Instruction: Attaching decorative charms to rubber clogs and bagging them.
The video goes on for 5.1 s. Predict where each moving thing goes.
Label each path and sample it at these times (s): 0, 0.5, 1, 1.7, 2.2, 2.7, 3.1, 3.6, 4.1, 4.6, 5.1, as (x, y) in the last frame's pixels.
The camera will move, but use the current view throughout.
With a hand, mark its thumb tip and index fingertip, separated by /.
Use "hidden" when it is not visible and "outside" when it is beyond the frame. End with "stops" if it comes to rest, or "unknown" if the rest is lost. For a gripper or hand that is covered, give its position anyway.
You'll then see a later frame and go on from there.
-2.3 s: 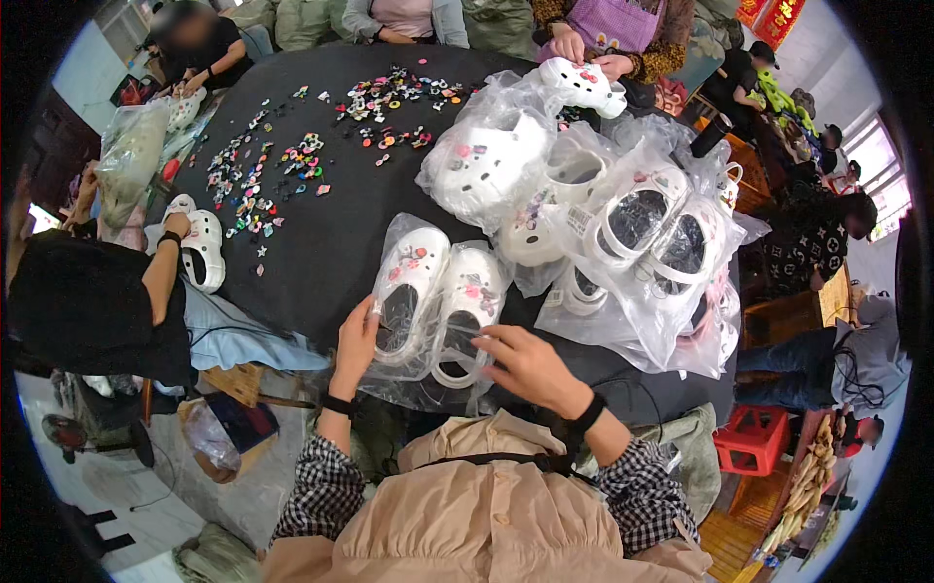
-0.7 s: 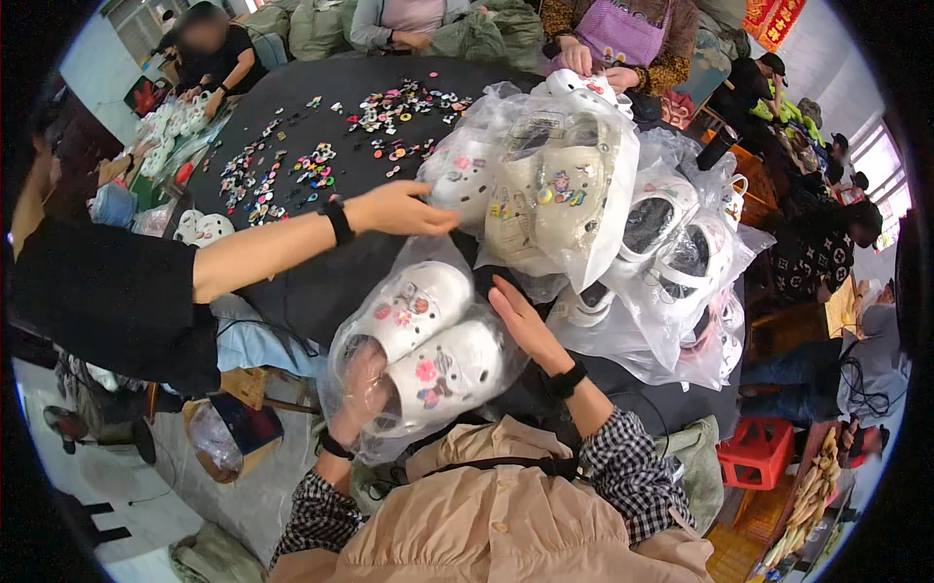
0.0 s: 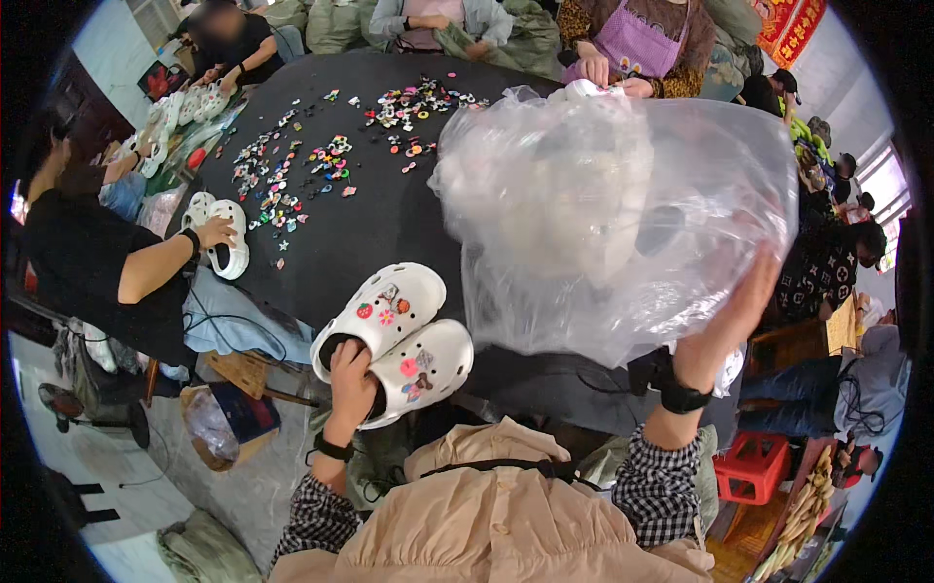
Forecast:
clear plastic shoe bag: (620, 226) (627, 234) (468, 290) (489, 279) (530, 298) (394, 351) (370, 353) (395, 334) (401, 337) (384, 309) (394, 293)
white clog with red charms: (379, 313) (404, 286) (408, 280) stops
white clog with pink charms: (416, 373) (452, 321) hidden hidden (457, 313) (457, 313) (457, 313) (457, 313) (457, 313) (457, 313) (446, 312)
left hand: (369, 372)/(371, 353) (421, 321)/(408, 293) (458, 401)/(440, 309) (456, 321)/(451, 312) (449, 368)/(451, 326) (388, 399)/(392, 364) (348, 373)/(341, 353) (377, 377)/(354, 331) (393, 378)/(383, 337) (381, 329)/(387, 316) (392, 303)/(390, 285)
right hand: (762, 252)/(759, 229) (737, 273)/(735, 232) (567, 385)/(507, 373) (594, 343)/(632, 275) (556, 325)/(568, 282) (422, 400)/(399, 378) (402, 410)/(390, 370) (434, 369)/(425, 338) (417, 381)/(410, 349) (459, 357)/(451, 342) (451, 362)/(443, 347)

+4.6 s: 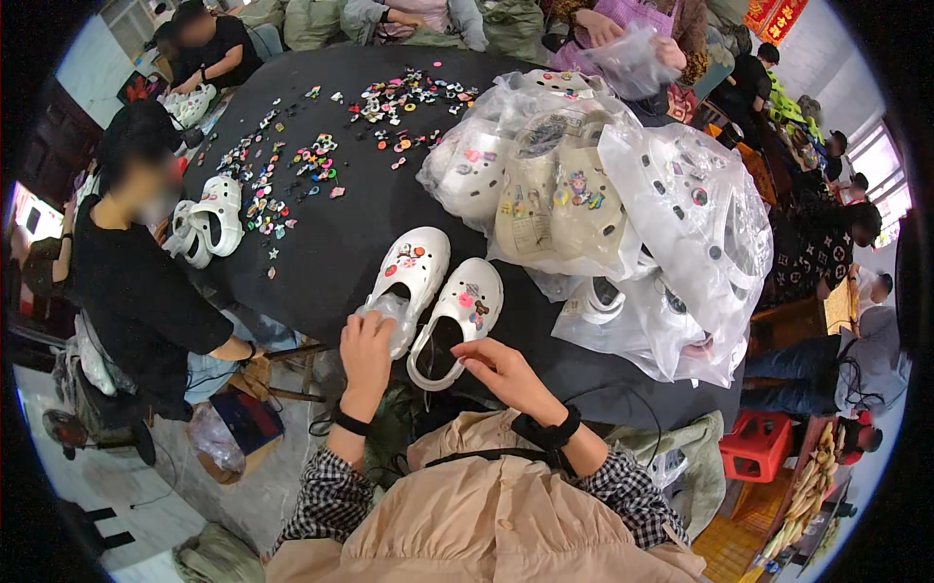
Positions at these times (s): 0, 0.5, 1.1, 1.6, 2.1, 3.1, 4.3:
clear plastic shoe bag: (387, 318) (394, 298) (391, 311) stops
left hand: (384, 337)/(390, 323) (393, 307)/(390, 290) (396, 303)/(377, 255) (402, 289)/(394, 253) (385, 287)/(377, 255) (390, 298)/(381, 259) (408, 297)/(395, 258)
right hand: (468, 363)/(459, 347) (459, 367)/(450, 351) (466, 359)/(513, 316) (461, 356)/(506, 316) (482, 323)/(488, 309) (538, 277)/(542, 267) (539, 305)/(554, 296)

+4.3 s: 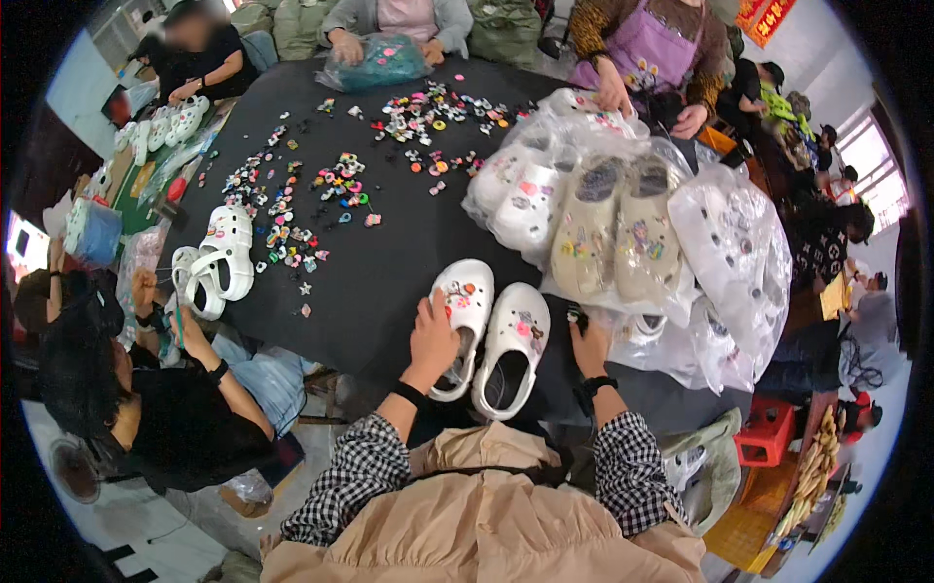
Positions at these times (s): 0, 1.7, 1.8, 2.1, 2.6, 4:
small dark decorative charm: (574, 315) (574, 315) (574, 315) (595, 336) (605, 344) (582, 337)
left hand: (451, 329)/(435, 290) (455, 341)/(449, 303) (457, 343)/(453, 306) (510, 361)/(520, 336) (513, 366)/(530, 340) (501, 363)/(512, 336)
right hand: (572, 323)/(584, 312) (559, 335)/(566, 322) (561, 335)/(568, 324) (584, 334)/(589, 330) (608, 335)/(605, 328) (577, 334)/(574, 333)

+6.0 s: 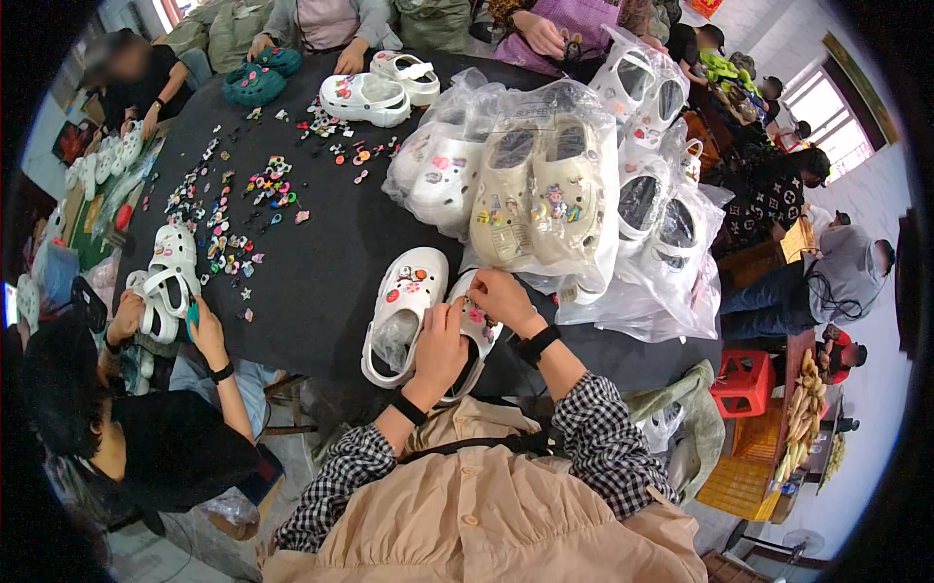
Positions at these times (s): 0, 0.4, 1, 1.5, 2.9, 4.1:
small dark decorative charm: (470, 296) (470, 292) (467, 289) (467, 291) (474, 299) (494, 291)
right hand: (473, 292)/(478, 292) (472, 291)/(474, 288) (473, 291)/(475, 286) (471, 290)/(473, 288) (482, 302)/(478, 294) (499, 293)/(494, 290)

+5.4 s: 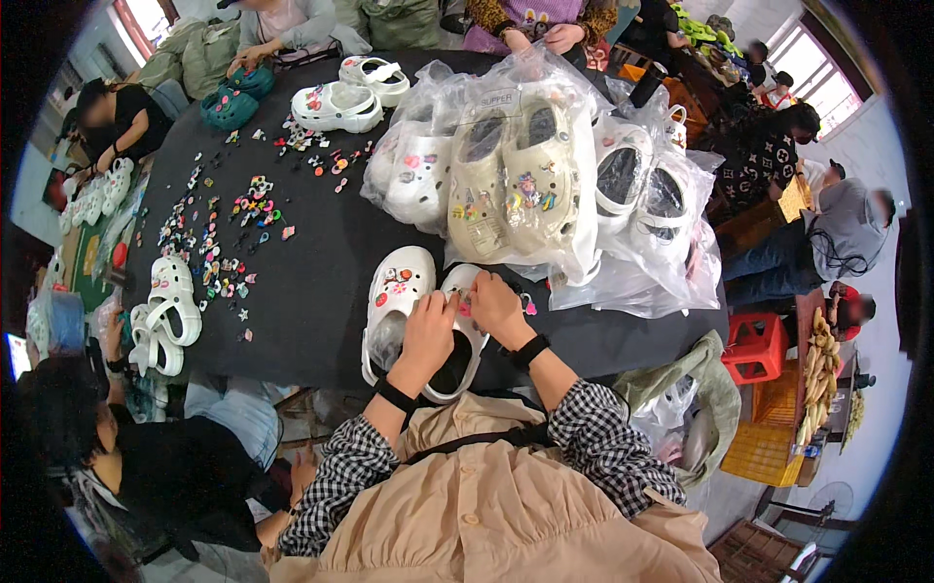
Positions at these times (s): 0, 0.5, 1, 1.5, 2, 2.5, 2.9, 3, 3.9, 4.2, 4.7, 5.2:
left hand: (446, 321)/(456, 295) (447, 321)/(457, 296) (442, 324)/(456, 297) (442, 325)/(451, 293) (441, 326)/(452, 296) (438, 325)/(449, 303) (438, 325)/(450, 300) (440, 326)/(452, 300) (448, 324)/(456, 304) (450, 320)/(455, 300) (449, 343)/(449, 316) (449, 334)/(467, 332)
right hand: (471, 293)/(479, 286) (475, 285)/(478, 283) (463, 285)/(463, 283) (462, 288)/(466, 284) (462, 290)/(467, 288) (459, 298)/(463, 289) (458, 291)/(463, 280) (464, 288)/(462, 273) (466, 286)/(463, 274) (466, 291)/(462, 269) (477, 285)/(477, 278) (465, 291)/(463, 282)

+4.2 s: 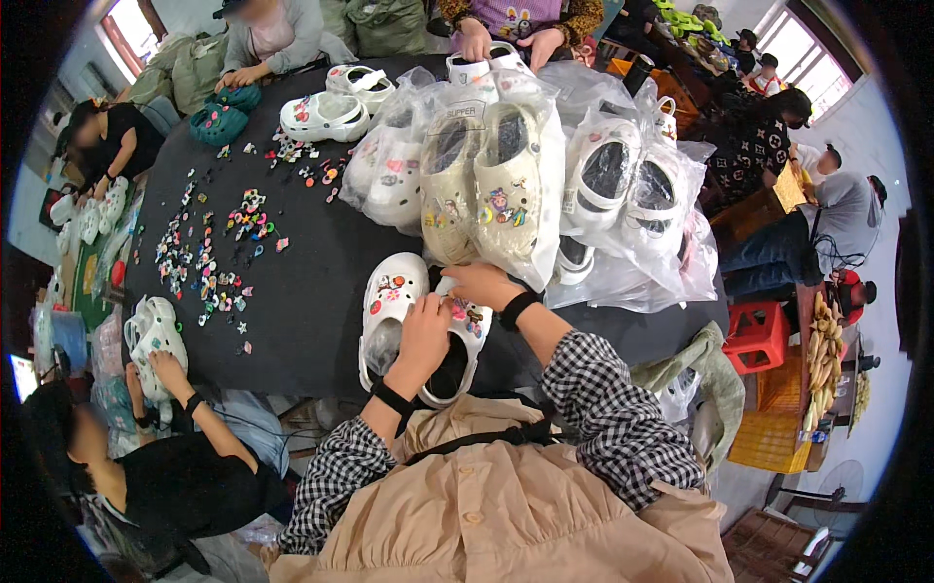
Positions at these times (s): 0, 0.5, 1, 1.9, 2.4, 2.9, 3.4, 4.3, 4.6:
small dark decorative charm: hidden (470, 281) (455, 287) (449, 297) hidden hidden hidden (454, 293) (451, 298)
left hand: (442, 323)/(447, 304) (440, 346)/(439, 320) (442, 337)/(460, 334) (453, 328)/(462, 316) (455, 326)/(462, 323) (460, 328)/(467, 317) (461, 337)/(467, 323) (437, 355)/(451, 342) (379, 326)/(385, 308)
right hand: (458, 294)/(453, 273) (467, 288)/(467, 281) (456, 294)/(454, 286) (455, 296)/(452, 296) (450, 283)/(451, 283) (452, 281)/(449, 278) (451, 288)/(449, 281) (453, 298)/(443, 290) (453, 308)/(441, 297)

